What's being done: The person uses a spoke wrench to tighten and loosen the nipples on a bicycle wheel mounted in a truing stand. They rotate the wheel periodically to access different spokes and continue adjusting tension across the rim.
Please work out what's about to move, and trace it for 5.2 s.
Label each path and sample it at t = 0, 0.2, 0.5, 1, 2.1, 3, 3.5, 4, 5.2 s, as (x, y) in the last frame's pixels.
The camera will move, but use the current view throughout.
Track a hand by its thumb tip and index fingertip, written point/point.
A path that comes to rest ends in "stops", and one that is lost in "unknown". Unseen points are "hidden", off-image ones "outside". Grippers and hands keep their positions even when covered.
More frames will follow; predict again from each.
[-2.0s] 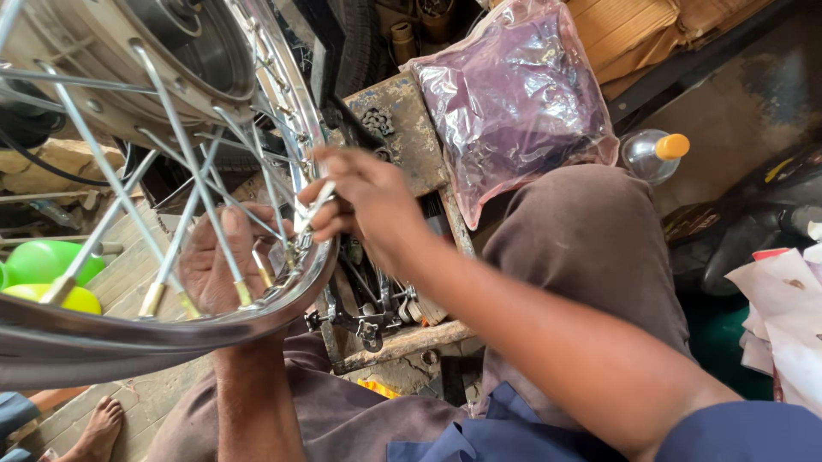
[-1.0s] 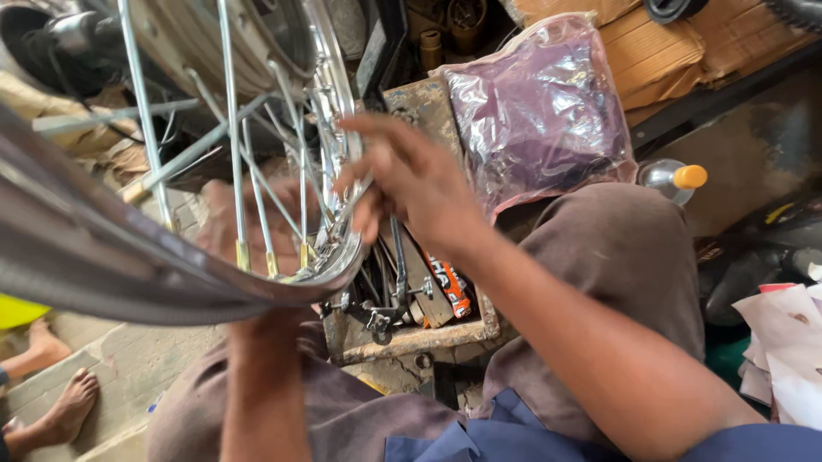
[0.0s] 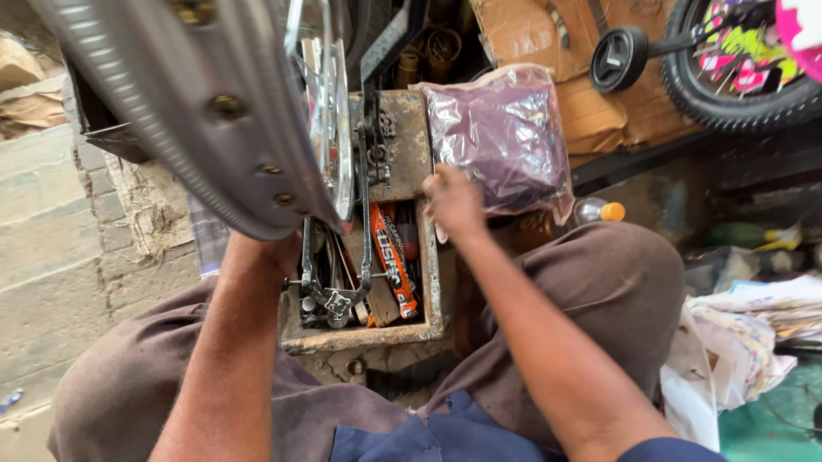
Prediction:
chrome spoked wheel with hub motor: (212, 64) (251, 78) (305, 39) outside outside outside outside outside outside
small metal spoke wrench: hidden hidden hidden hidden (398, 167) (340, 171) (366, 162) (372, 155) (352, 177)
left hand: (305, 170)/(305, 153) (303, 178)/(301, 158) (307, 156)/(308, 141) (308, 131)/(313, 121) (301, 157)/(309, 152) (301, 148)/(311, 147) (304, 140)/(320, 133) (300, 143)/(316, 146) (252, 139)/(301, 136)
right hand: (429, 174)/(436, 167) (418, 188)/(432, 170) (412, 178)/(415, 173) (407, 164)/(418, 159) (415, 149)/(412, 120) (354, 142)/(334, 146) (374, 149)/(360, 141) (402, 133)/(383, 132) (381, 155)/(365, 136)

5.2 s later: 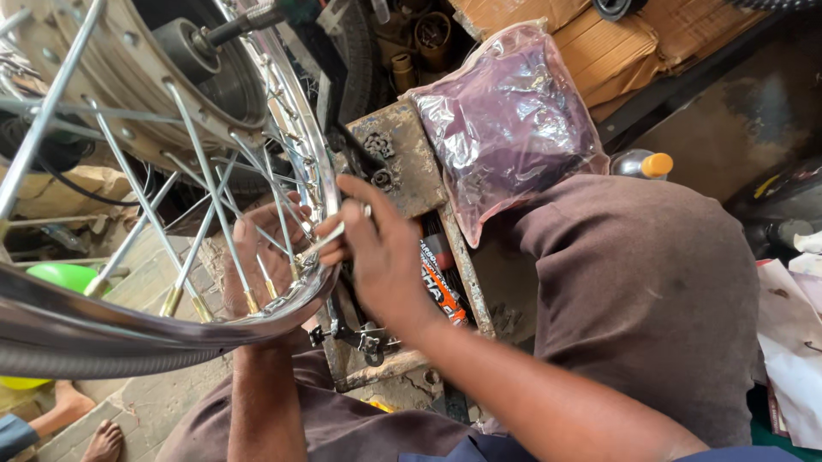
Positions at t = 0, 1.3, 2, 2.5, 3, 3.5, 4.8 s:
chrome spoked wheel with hub motor: (148, 90) (140, 83) (153, 97) (146, 72) (135, 79) (140, 84) (159, 103)
small metal spoke wrench: (334, 234) (346, 207) (340, 232) (353, 191) (314, 244) (322, 234) (308, 229)
left hand: (234, 228)/(284, 204) (220, 228)/(288, 206) (231, 224)/(282, 218) (210, 218)/(265, 196) (253, 209)/(276, 190) (231, 224)/(278, 208) (264, 224)/(280, 205)
right hand: (350, 206)/(339, 185) (368, 173)/(359, 155) (364, 202)/(354, 178) (365, 161)/(354, 145) (275, 239)/(273, 227) (332, 192)/(311, 206) (324, 237)/(304, 222)

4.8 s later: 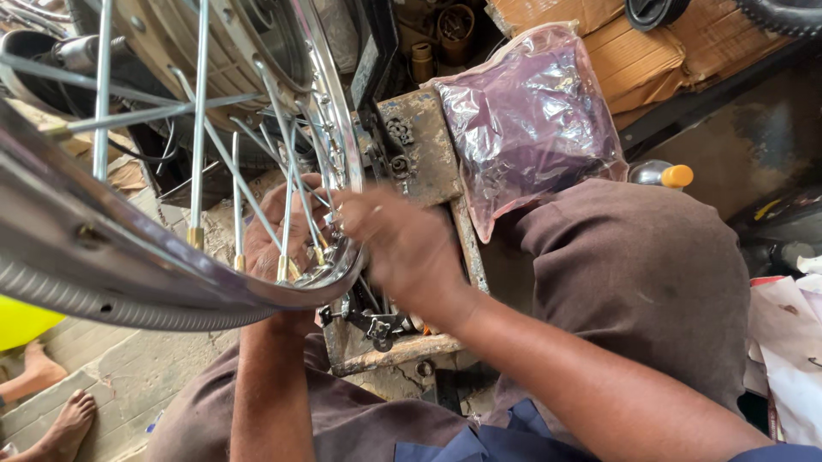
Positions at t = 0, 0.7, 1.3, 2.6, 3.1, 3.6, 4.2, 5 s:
chrome spoked wheel with hub motor: (205, 64) (191, 45) (195, 47) (197, 57) (207, 65) (194, 50) (198, 57) (187, 58)
small metal spoke wrench: (344, 209) (366, 225) (332, 217) (359, 227) (373, 224) (379, 179) (355, 224) (352, 211)
left hand: (297, 200)/(311, 183) (244, 204)/(301, 179) (241, 198)/(310, 182) (245, 198)/(314, 178) (245, 197)/(322, 187) (228, 204)/(316, 194) (275, 194)/(310, 169) (274, 206)/(303, 186)
right hand: (360, 218)/(341, 201) (383, 198)/(357, 181) (343, 158)/(314, 163) (374, 227)/(359, 211) (398, 211)/(382, 186) (394, 142)/(383, 136) (308, 251)/(318, 235) (356, 181)/(337, 182)

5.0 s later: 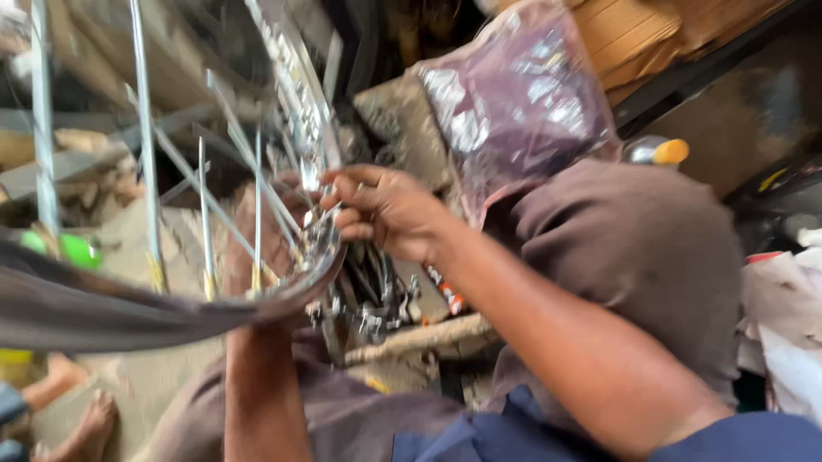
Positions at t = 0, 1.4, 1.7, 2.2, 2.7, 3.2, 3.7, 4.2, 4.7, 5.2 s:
chrome spoked wheel with hub motor: (154, 64) (172, 83) (172, 83) (166, 71) (170, 82) (173, 86) (161, 65) (160, 56) (161, 63) (155, 59)
small metal spoke wrench: (337, 208) (365, 174) (332, 208) (369, 185) (327, 201) (337, 207) (355, 192) (330, 235) (312, 222) (339, 249)
left hand: (255, 208)/(287, 185) (271, 198)/(304, 186) (270, 192)/(303, 186) (267, 193)/(302, 186) (311, 211)/(299, 189) (270, 198)/(303, 191) (249, 215)/(277, 194) (279, 214)/(298, 201) (276, 217)/(298, 206) (275, 207)/(295, 199)
right hand: (338, 177)/(320, 179) (382, 145)/(372, 138) (324, 203)/(327, 190) (388, 148)/(375, 154) (324, 204)/(320, 187) (338, 201)/(325, 195) (370, 158)/(360, 143) (346, 225)/(336, 196) (317, 174)/(301, 167) (308, 252)/(312, 231)

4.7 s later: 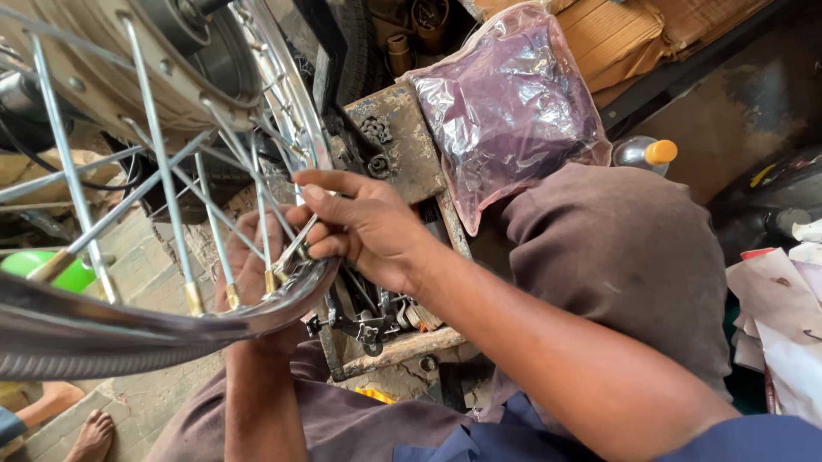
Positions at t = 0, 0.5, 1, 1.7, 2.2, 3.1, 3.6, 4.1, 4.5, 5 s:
chrome spoked wheel with hub motor: (144, 77) (138, 73) (135, 67) (149, 85) (165, 93) (142, 68) (148, 70) (150, 75) (161, 95) (168, 94)
small metal spoke wrench: (303, 232) (329, 260) (329, 197) (320, 244) (335, 238) (326, 215) (327, 220) (357, 191) (327, 217) (346, 207)
left hand: (266, 229)/(288, 217) (265, 218)/(286, 210) (268, 221)/(289, 210) (277, 207)/(297, 202) (277, 211)/(300, 212) (278, 220)/(282, 203) (273, 235)/(284, 208) (277, 221)/(291, 219) (277, 209)/(288, 182) (276, 210)/(290, 187)
right hand: (306, 184)/(290, 177) (297, 264)/(300, 243) (346, 161)/(341, 142) (331, 277)/(321, 250) (357, 228)/(349, 179) (330, 192)/(309, 178) (272, 249)/(271, 211) (366, 164)/(354, 160) (317, 215)/(313, 203) (347, 184)/(333, 180)

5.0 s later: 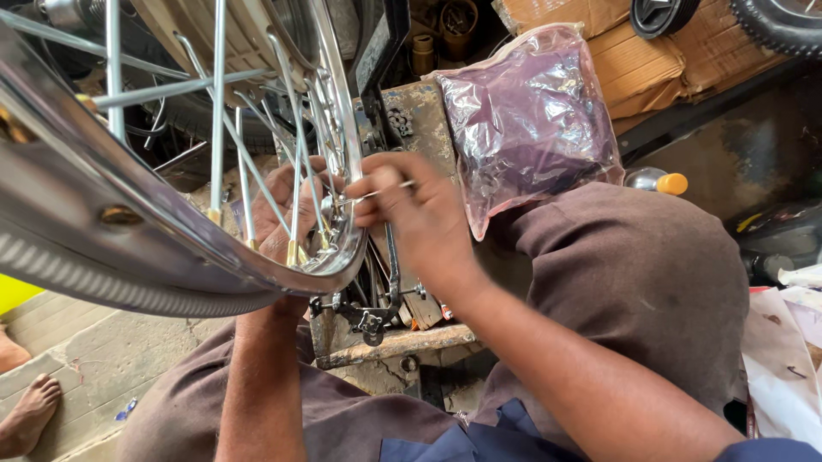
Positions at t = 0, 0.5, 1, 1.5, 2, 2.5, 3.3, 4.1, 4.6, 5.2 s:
chrome spoked wheel with hub motor: (218, 51) (196, 27) (199, 19) (205, 29) (205, 25) (204, 34) (217, 50) (208, 24) (208, 47) (206, 46)
small metal spoke wrench: (376, 194) (389, 174) (397, 239) (330, 205) (360, 219) (335, 205) (370, 208) (363, 199) (354, 201) (378, 185)
left hand: (306, 186)/(318, 166) (273, 183)/(303, 177) (320, 236)/(312, 169) (307, 205)/(310, 177) (286, 205)/(316, 180) (291, 211)/(315, 192) (288, 206)/(316, 198) (281, 218)/(287, 166) (286, 208)/(300, 173) (290, 206)/(292, 172)
right hand: (382, 172)/(367, 166) (424, 143)/(408, 133) (353, 275)/(340, 231) (341, 149)/(321, 136) (377, 204)/(358, 188) (349, 144)/(319, 140) (393, 177)/(379, 146) (320, 217)/(326, 185) (345, 189)/(343, 153) (385, 156)/(373, 150)

